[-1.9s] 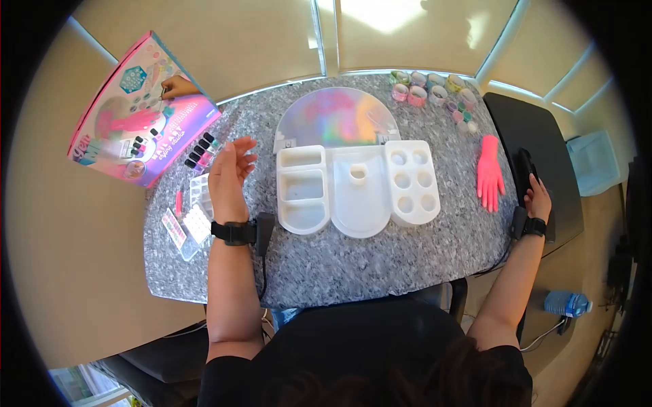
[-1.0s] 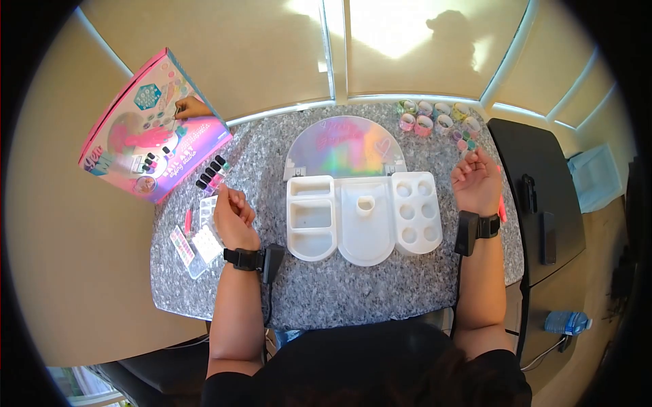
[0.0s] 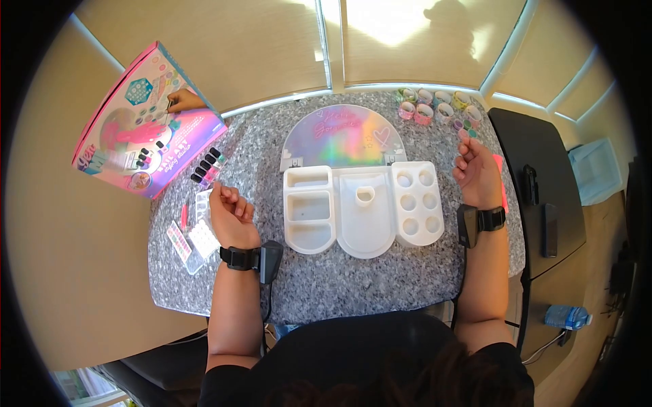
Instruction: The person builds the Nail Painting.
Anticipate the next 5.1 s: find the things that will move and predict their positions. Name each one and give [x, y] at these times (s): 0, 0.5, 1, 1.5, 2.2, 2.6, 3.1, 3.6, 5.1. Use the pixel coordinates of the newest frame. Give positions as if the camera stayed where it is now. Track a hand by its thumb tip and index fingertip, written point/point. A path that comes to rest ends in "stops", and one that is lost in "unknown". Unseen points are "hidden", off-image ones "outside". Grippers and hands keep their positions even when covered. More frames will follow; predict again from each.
white plastic organizer tray: [364, 209] [364, 209] [364, 209] [366, 207] [369, 217] stops
purple glitter pot: [457, 124] [457, 124] [457, 124] [459, 125] [420, 161] [408, 179] stops
green glitter pot: [467, 124] [467, 124] [467, 124] hidden hidden hidden hidden [464, 122] [426, 172]
left hand: [214, 179]/[224, 194] [211, 163]/[218, 176] [231, 170]/[236, 181] [279, 172]/[280, 161] [286, 186]/[292, 171] [310, 221]/[320, 189] [308, 222]/[308, 188] stops
right hand: [472, 137]/[465, 140] [482, 144]/[475, 142] [477, 148]/[472, 146] [464, 114]/[464, 111] [422, 163]/[422, 153] [419, 179]/[416, 172] [462, 121]/[469, 117] [462, 126]/[467, 120] [459, 137]/[460, 129]

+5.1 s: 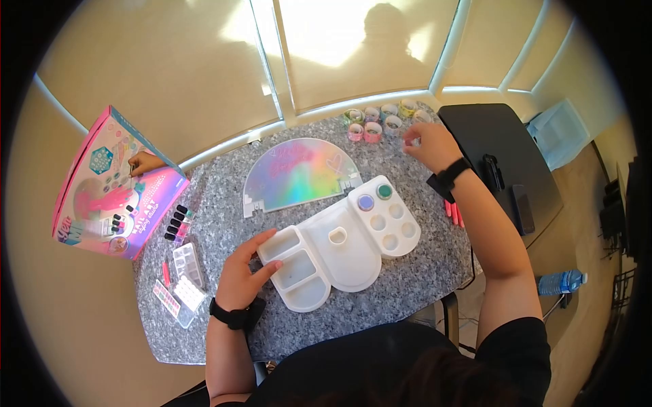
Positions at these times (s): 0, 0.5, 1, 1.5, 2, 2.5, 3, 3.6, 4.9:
pink glitter pot: [414, 142] [380, 220] [377, 223] stops
blue glitter pot: [424, 142] [424, 142] [424, 142] [425, 140] [398, 179] [395, 207] [393, 212] stops
silver glitter pot: hidden [425, 155] [425, 155] [425, 155] [425, 155] [425, 155] [426, 153] [390, 243] [382, 244]
white glitter pot: [432, 151] [432, 151] [432, 151] [432, 151] [432, 151] [432, 151] [432, 151] [432, 151] [411, 229]
left hand: [280, 262]/[273, 231] [280, 264]/[272, 233] [279, 261]/[270, 233] [269, 254]/[245, 224] [262, 256]/[240, 227] [261, 252]/[241, 230] [261, 254]/[243, 233] stops
right hand: [410, 146]/[410, 138] [379, 225]/[374, 215] [380, 229]/[376, 221] [422, 139]/[429, 134] [402, 185]/[401, 168] [402, 215]/[394, 202] [431, 158]/[419, 146] [394, 251]/[389, 242] [415, 231]/[414, 219]

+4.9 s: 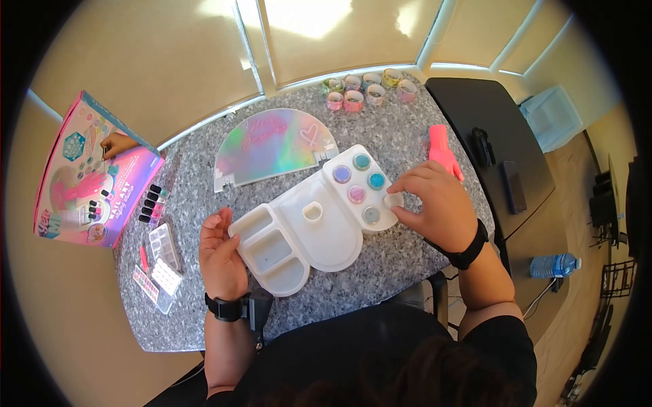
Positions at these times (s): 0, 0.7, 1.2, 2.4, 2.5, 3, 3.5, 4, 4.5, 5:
white plastic organizer tray: [318, 224] [319, 224] [312, 226] [298, 228] stops
purple nail polish bottle: [148, 220] [148, 220] [148, 220] [146, 217] [145, 219] [235, 271] [230, 270] stops
pink nail polish bottle: [151, 213] [151, 213] [151, 213] [151, 213] [151, 213] [151, 213] [151, 213] [149, 212] [192, 247] [248, 263]
left hand: [235, 237]/[218, 212] [232, 235]/[212, 212] [208, 222]/[201, 213] [152, 218]/[138, 215] [153, 219]/[141, 216] [239, 275]/[230, 266] [236, 271]/[224, 255] [151, 211]/[135, 206] [196, 251]/[185, 240] [244, 269]/[238, 259]
right hand: [398, 204]/[397, 190] [394, 208]/[396, 198] [390, 216]/[391, 202] [361, 205]/[360, 175] [361, 205]/[359, 175] [365, 209]/[364, 170] [364, 214]/[360, 175] [365, 212]/[359, 179] stops

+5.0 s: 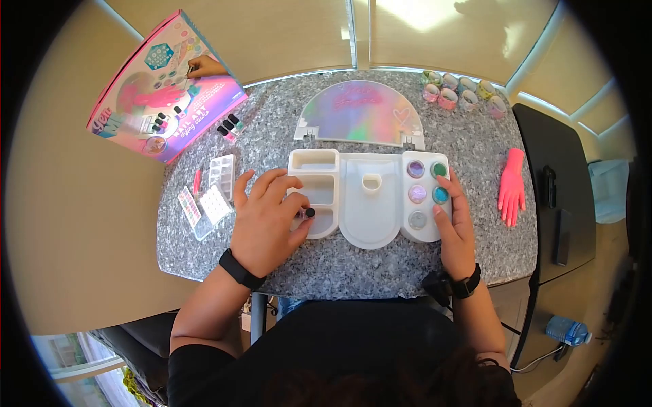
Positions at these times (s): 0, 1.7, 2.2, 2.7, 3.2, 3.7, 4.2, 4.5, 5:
light pink nail polish bottle: [227, 134] [314, 217] stops
white nail polish bottle: [231, 128] [231, 128] [229, 125] [261, 187] [323, 215] stops
teal nail polish bottle: [236, 122] [236, 122] [236, 122] [236, 122] [236, 122] [236, 122] [235, 119] [294, 218] [306, 231]
left hand: [302, 219]/[302, 206] [316, 218]/[312, 209] [234, 123]/[221, 111] [267, 194]/[261, 181] [322, 223]/[319, 212] [314, 204]/[311, 167] [243, 122]/[236, 115] [287, 214]/[293, 197] [302, 236]/[306, 221]

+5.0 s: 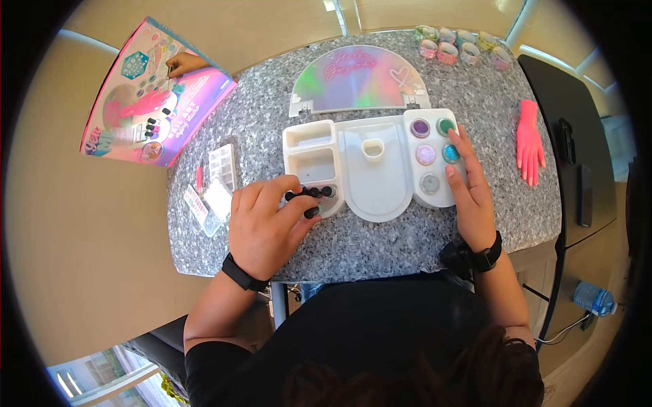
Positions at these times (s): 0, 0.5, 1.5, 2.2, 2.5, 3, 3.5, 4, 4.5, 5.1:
white plastic organizer tray: [375, 167] [375, 167] [385, 166] [368, 153] stops
teal nail polish bottle: [312, 212] [305, 194] stops
green patterned foil roll: [427, 34] [427, 34] [427, 34] [424, 34] [424, 27] [402, 224] [415, 234] [414, 234] [410, 238] [407, 237]
lilac patterned foil roll: [446, 36] [446, 36] [446, 36] [442, 98] [436, 137] [415, 218] [438, 202] [413, 238] [415, 235] [416, 230]
left hand: [308, 217]/[309, 201] [308, 220]/[296, 187] [297, 164]/[298, 147] [285, 123]/[286, 119] [242, 127]/[247, 117] [345, 234]/[357, 213] [374, 244]/[389, 225] [392, 234]/[414, 222] [390, 254]/[393, 242] [385, 245]/[385, 232]

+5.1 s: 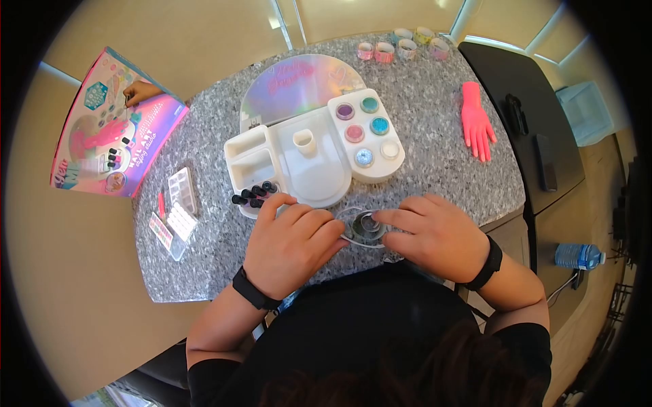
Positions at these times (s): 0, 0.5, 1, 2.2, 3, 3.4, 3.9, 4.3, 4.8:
green patterned foil roll: [361, 229] [364, 228] [362, 226] [361, 230] [356, 227] [360, 216] stops
lilac patterned foil roll: [370, 222] [372, 215] [368, 206] [365, 222] [356, 221] [361, 214] stops
blue patterned foil roll: [401, 36] [401, 36] [401, 36] [401, 36] [401, 36] [401, 36] [401, 36] [402, 35] [392, 22]
left hand: [341, 240]/[338, 228] [345, 238]/[339, 229] [353, 234]/[344, 215] [355, 237]/[347, 212] [355, 236]/[341, 211] [360, 235]/[345, 205] [346, 236]/[331, 208] [307, 237]/[291, 214] [300, 240]/[286, 217]
right hand: [401, 246]/[396, 241] [405, 241]/[400, 237] [387, 248]/[385, 237] [376, 231]/[368, 222] [367, 220]/[360, 209] [379, 215]/[380, 197] [416, 34]/[412, 25] [417, 33]/[408, 33] [413, 29]/[405, 24]

